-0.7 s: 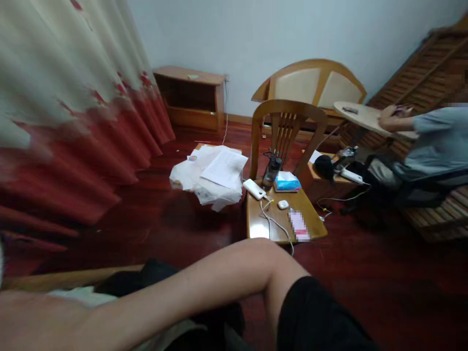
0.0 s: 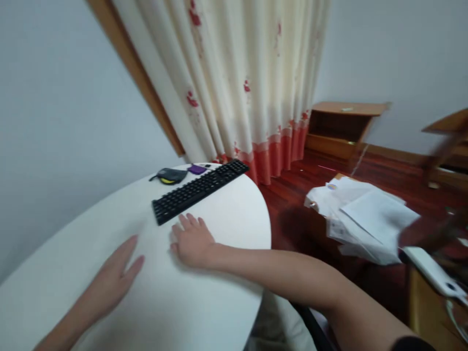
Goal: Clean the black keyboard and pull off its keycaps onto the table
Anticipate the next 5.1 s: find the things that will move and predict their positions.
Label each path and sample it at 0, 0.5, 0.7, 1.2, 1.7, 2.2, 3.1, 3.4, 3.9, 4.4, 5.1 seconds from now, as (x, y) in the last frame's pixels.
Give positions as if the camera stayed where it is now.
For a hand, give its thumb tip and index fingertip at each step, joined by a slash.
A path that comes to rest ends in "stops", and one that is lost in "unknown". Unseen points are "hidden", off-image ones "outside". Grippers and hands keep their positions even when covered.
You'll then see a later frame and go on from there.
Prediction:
black keyboard: (203, 190) (203, 190) (203, 190) (209, 190) (202, 198) (161, 225) (79, 274) (51, 288) stops
grey and yellow cloth: (170, 175) (170, 175) (170, 175) (170, 175) (170, 175) (170, 175) (167, 181) (148, 195) (55, 259) (57, 256) (46, 253)
purple cloth: (197, 170) (197, 170) (197, 170) (197, 170) (197, 170) (197, 170) (185, 183) (180, 188) (112, 240) (100, 244) (68, 250)
cream long-handled brush: hidden (196, 173) (196, 173) (196, 173) (196, 173) (196, 173) hidden hidden (113, 227) (94, 230) hidden
small black keycap puller: (208, 166) (208, 166) (208, 166) (208, 166) (208, 166) (208, 166) hidden hidden hidden hidden (76, 239)
left hand: (136, 260)/(137, 244) (140, 267)/(142, 248) (141, 266)/(143, 247) (125, 262)/(133, 248) (119, 248)/(120, 238) (102, 251)/(90, 250) (18, 336)/(11, 327) (24, 336)/(7, 328) outside (75, 246)/(68, 243) (77, 252)/(67, 245)
right hand: (184, 239)/(183, 220) (149, 263)/(144, 250) (150, 264)/(143, 254) (224, 167)/(230, 161) (230, 178)/(235, 175) (206, 205)/(211, 199) (172, 171)/(183, 170) (146, 194)/(161, 189) (53, 254)/(85, 237) (111, 236)/(122, 225) (83, 244)/(98, 237)

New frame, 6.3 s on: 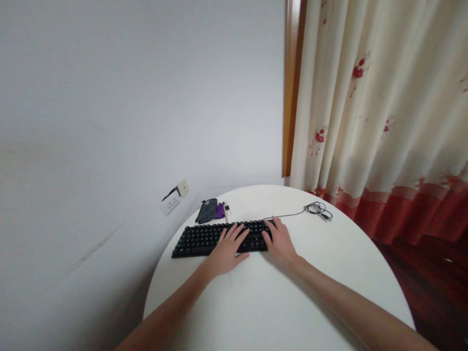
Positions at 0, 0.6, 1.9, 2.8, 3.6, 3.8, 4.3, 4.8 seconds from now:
black keyboard: (226, 238) (232, 237) (238, 238) (269, 226) (280, 222) (279, 225) (278, 229) (272, 231)
left hand: (248, 253)/(251, 231) (290, 304)/(299, 280) (192, 233)/(186, 232) (217, 232)/(221, 225) (227, 228)/(227, 227) (224, 226)/(225, 233) (228, 228)/(231, 235) (229, 228)/(235, 231)
right hand: (265, 231)/(266, 221) (300, 236)/(295, 226) (288, 236)/(288, 228) (323, 213)/(323, 225) unknown

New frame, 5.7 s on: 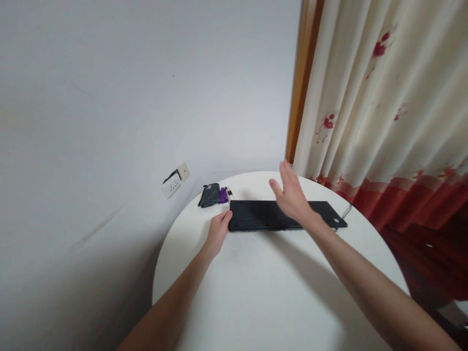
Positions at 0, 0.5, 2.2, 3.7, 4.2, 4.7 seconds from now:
black keyboard: (284, 215) (286, 215) (289, 204) (288, 214) (285, 221) (286, 228)
left hand: (234, 212)/(239, 213) (234, 212)/(237, 213) (229, 212)/(230, 209) (232, 212)/(233, 207) unknown
right hand: (272, 179)/(281, 162) (291, 195)/(292, 183) (351, 195)/(343, 198) (343, 207)/(340, 204) (337, 205)/(332, 206) (334, 206)/(335, 216)

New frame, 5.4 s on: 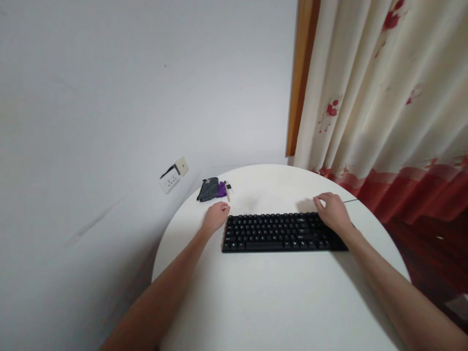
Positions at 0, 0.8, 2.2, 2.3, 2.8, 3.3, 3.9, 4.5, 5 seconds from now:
black keyboard: (287, 232) (287, 232) (287, 232) (287, 232) (287, 232) (305, 236) stops
cream long-handled brush: (228, 193) (229, 187) (290, 204) (290, 206) (291, 203) (272, 214) (254, 224) (263, 224) (269, 225)
left hand: (228, 207)/(229, 207) (228, 199)/(226, 201) (237, 206)/(240, 206) (237, 206)/(239, 206) (237, 208)/(239, 217) (243, 223)/(242, 226) stops
right hand: (316, 199)/(316, 201) (309, 201)/(307, 202) (287, 211)/(290, 220) (287, 212)/(290, 219) (290, 209)/(290, 213) (285, 218)/(280, 218) (266, 224)/(262, 229) (274, 223)/(272, 229) (279, 223)/(276, 228)

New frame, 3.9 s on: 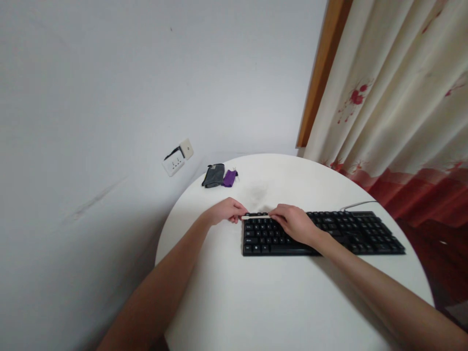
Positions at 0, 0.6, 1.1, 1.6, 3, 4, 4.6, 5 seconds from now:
cream long-handled brush: (266, 216) (275, 216) (280, 217) (275, 218) (289, 209) (302, 207) (303, 208) (320, 207)
right hand: (274, 216)/(269, 220) (283, 216)/(279, 221) (288, 216)/(284, 221) (283, 218)/(278, 221) (299, 202)/(301, 209) (312, 198)/(315, 202) (313, 198)/(317, 203) (329, 196)/(333, 199)

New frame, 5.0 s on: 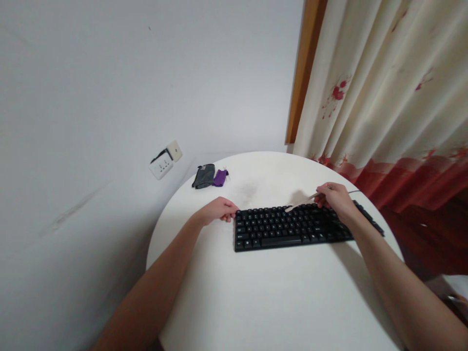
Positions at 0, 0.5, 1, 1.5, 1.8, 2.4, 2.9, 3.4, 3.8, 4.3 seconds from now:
cream long-handled brush: (308, 200) (290, 202) (309, 199) (302, 200) (315, 199) (343, 199) (336, 199) (353, 199) (379, 199) (383, 200)
right hand: (316, 189)/(319, 192) (299, 190)/(304, 196) (317, 189)/(321, 192) (310, 189)/(315, 193) (323, 188)/(327, 192) (355, 191)/(361, 199) (347, 190)/(349, 198) (367, 188)/(372, 196) (389, 189)/(397, 198) (391, 192)/(396, 199)

